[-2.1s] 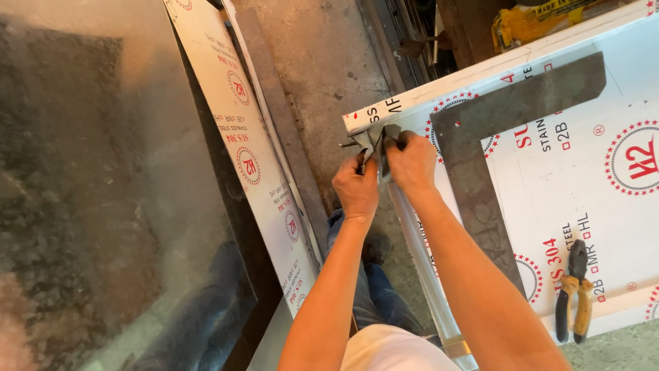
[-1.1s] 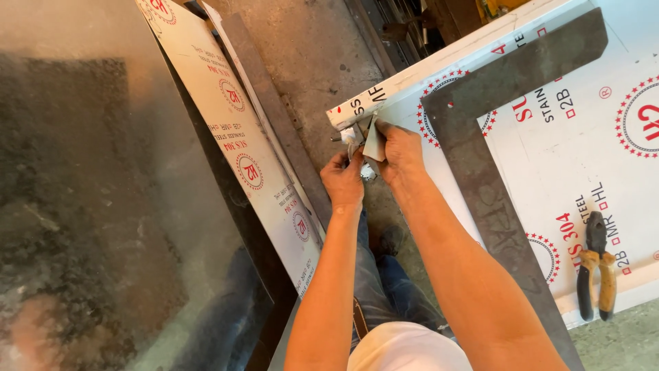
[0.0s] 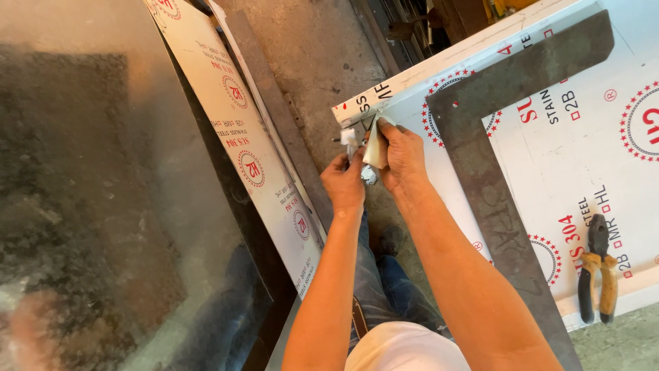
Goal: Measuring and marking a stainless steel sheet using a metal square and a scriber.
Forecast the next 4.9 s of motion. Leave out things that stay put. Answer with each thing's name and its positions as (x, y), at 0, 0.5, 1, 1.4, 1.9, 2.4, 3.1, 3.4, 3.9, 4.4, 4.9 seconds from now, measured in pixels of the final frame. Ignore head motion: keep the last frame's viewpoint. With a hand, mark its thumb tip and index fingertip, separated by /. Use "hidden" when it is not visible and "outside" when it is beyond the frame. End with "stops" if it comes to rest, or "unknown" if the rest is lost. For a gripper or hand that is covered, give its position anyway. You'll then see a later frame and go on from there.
folded grey sandpaper piece: (376, 144) (369, 147) (356, 150) (335, 162) (399, 136) (385, 120) (391, 157) (386, 130) (380, 123) stops
metal scriber with white wrapping: (349, 143) (345, 153) (330, 160) (313, 174) (339, 158) (360, 138) (362, 170) (343, 178) (326, 185) stops
left hand: (358, 150)/(360, 154) (354, 160)/(356, 168) (339, 167)/(342, 173) (321, 181)/(326, 186) (356, 162)/(346, 166) (369, 147)/(364, 151) (372, 180)/(367, 188) (353, 185)/(352, 191) (337, 191)/(336, 197) stops
right hand: (384, 120)/(377, 125) (379, 122)/(373, 125) (363, 129)/(357, 132) (339, 138)/(333, 138) (382, 135)/(386, 139) (374, 127)/(375, 130) (371, 158)/(371, 159) (371, 130)/(369, 132) (369, 120)/(371, 131) stops

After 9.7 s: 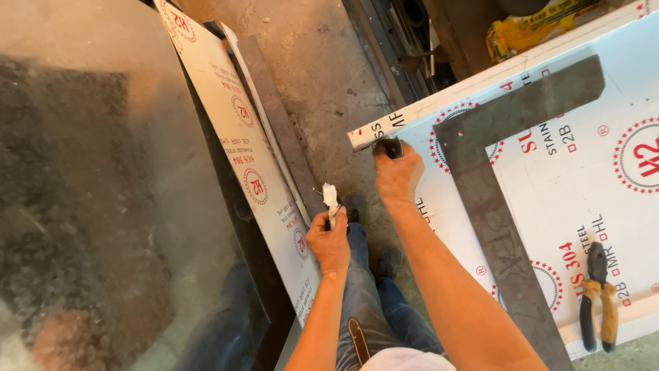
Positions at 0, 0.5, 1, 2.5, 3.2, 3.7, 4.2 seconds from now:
folded grey sandpaper piece: (389, 147) (402, 207) (461, 261) (404, 143) stops
metal scriber with white wrapping: (331, 201) (362, 201) (438, 248) (352, 156) (362, 155) (366, 179) (367, 173)
left hand: (341, 209)/(339, 215) (371, 216)/(368, 218) (440, 267)/(435, 264) (374, 152)/(357, 140) (383, 146)/(362, 137) (381, 172)/(374, 154) (383, 168)/(374, 148)
right hand: (380, 142)/(382, 151) (390, 178)/(389, 192) (447, 259)/(440, 255) (404, 152)/(406, 145) (402, 155)/(401, 147) stops

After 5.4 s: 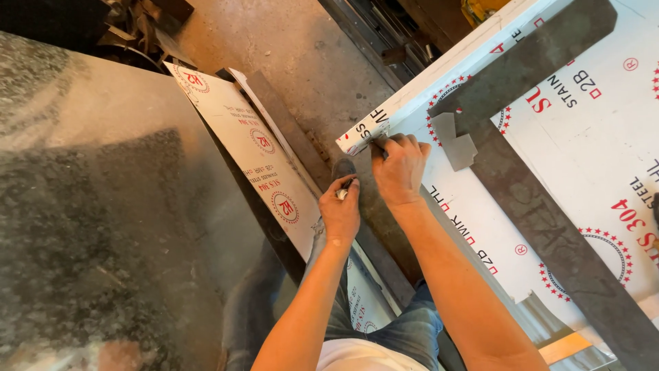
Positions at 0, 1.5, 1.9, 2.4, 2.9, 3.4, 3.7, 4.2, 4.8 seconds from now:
metal scriber with white wrapping: (343, 192) (336, 182) (332, 187) (349, 218) (369, 241) (397, 273) (394, 282) (424, 241) (425, 264)
left hand: (354, 181)/(355, 178) (353, 172)/(353, 175) (346, 177)/(349, 180) (336, 201)/(355, 210) (363, 211)/(359, 221) (405, 269)/(420, 270) (397, 236)/(394, 254) (439, 232)/(440, 228) (436, 260)/(431, 254)
right hand: (374, 144)/(375, 143) (361, 183)/(362, 179) (350, 168)/(355, 166) (352, 236)/(349, 226) (377, 268)/(372, 260) (403, 280)/(402, 287) (400, 294)/(402, 298) (445, 304)/(449, 302) (437, 322)/(440, 320)

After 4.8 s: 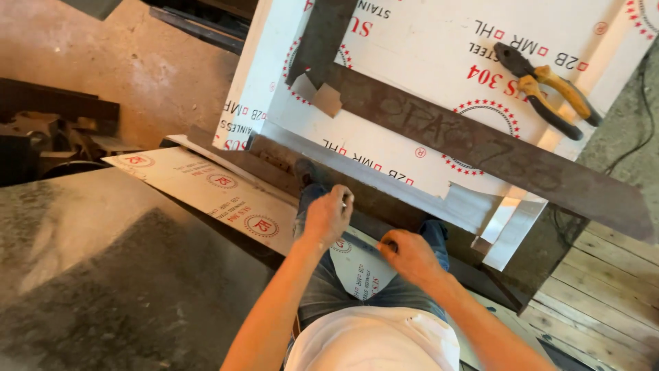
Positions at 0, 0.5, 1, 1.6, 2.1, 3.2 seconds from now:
dark metal L-shaped square: (424, 116) (424, 116) (424, 116) (407, 119) (399, 137) (589, 18)
folded grey sandpaper piece: (317, 95) (317, 95) (313, 91) (601, 149) (606, 180) outside
metal scriber with white wrapping: (344, 205) (307, 206) (341, 186) hidden hidden hidden
left hand: (350, 197)/(345, 195) (308, 193)/(309, 182) (338, 168)/(350, 162) (377, 179)/(394, 208) (389, 147)/(403, 173) outside
right hand: (379, 248)/(384, 246) (366, 179)/(372, 176) (317, 106)/(331, 82) (586, 165)/(587, 141) (596, 176)/(619, 174) outside

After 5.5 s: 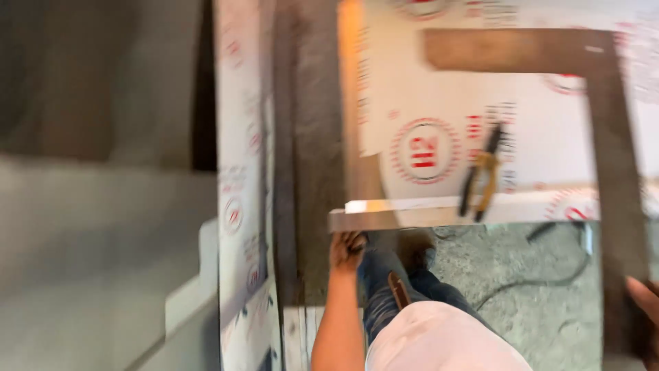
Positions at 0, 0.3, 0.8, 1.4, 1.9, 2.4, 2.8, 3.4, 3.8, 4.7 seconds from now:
dark metal L-shaped square: hidden (645, 214) outside outside outside outside outside outside outside outside
left hand: (337, 225)/(341, 226) (352, 234)/(354, 243) (505, 247)/(486, 259) outside outside outside outside outside outside outside

